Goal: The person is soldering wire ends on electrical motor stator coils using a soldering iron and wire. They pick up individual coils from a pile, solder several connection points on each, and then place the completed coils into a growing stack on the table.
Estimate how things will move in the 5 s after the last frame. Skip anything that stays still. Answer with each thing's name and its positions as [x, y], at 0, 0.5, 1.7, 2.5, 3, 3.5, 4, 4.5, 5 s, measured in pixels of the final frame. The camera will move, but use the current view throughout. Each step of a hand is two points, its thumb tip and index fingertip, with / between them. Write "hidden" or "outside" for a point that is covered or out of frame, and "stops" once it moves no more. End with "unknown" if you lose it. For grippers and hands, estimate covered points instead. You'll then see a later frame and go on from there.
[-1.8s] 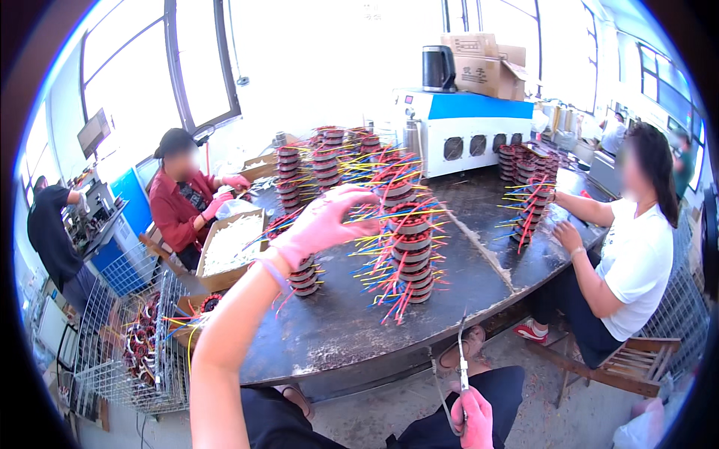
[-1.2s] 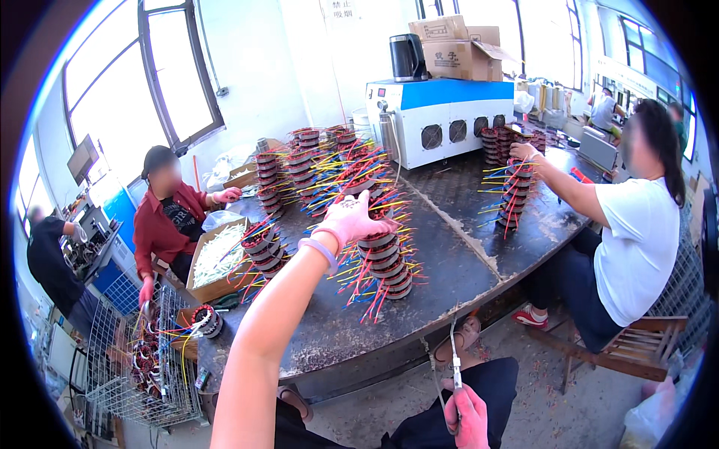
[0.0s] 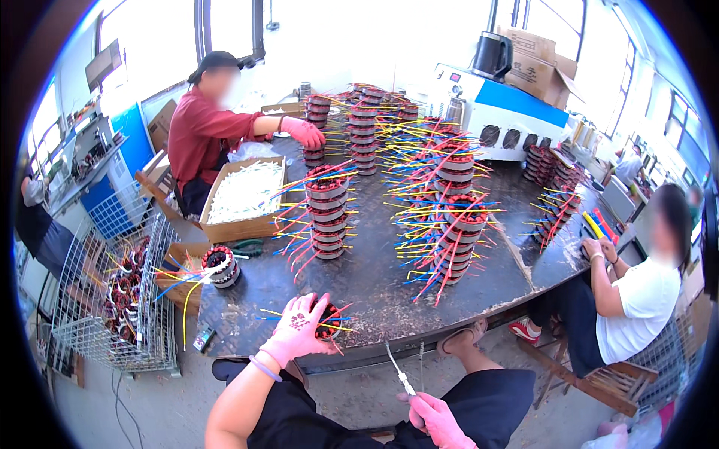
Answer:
slim metal soldering torch: [404, 381] [392, 392] [385, 392] [379, 391] stops
left hand: [332, 349]/[325, 295] [328, 343]/[324, 294] [326, 346]/[320, 293] [324, 347]/[311, 289] [319, 348]/[308, 290] [325, 345]/[316, 296] stops
right hand: [411, 400]/[397, 397] [401, 410]/[389, 410] [393, 409]/[382, 410] stops

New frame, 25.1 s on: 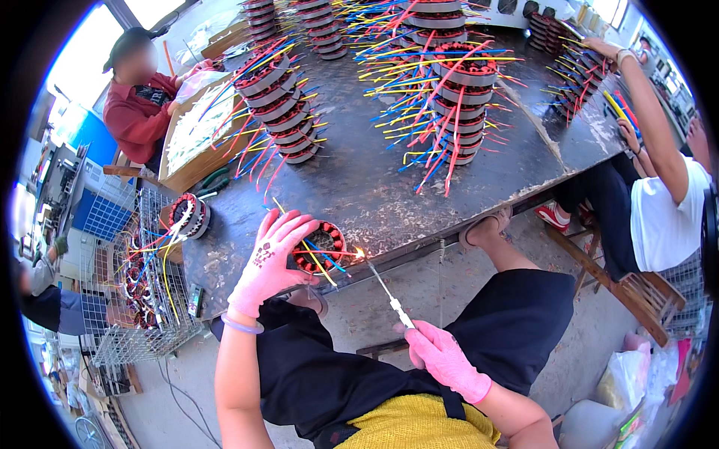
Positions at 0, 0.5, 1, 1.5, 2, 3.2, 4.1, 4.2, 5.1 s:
stator coil with colored lead wires: [318, 248] [319, 247] [320, 246] hidden hidden hidden [320, 248] [316, 247] [326, 278]
slim metal soldering torch: [397, 306] [395, 308] [396, 307] [396, 308] [396, 308] [395, 308] [424, 305] [434, 303] [482, 301]
right hand: [408, 335]/[395, 332] [408, 334]/[395, 334] [408, 333]/[395, 335] [408, 334]/[396, 334] [408, 334]/[396, 335] [408, 334]/[395, 333] [432, 333]/[417, 332] [443, 333]/[426, 332] [493, 334]/[469, 326]

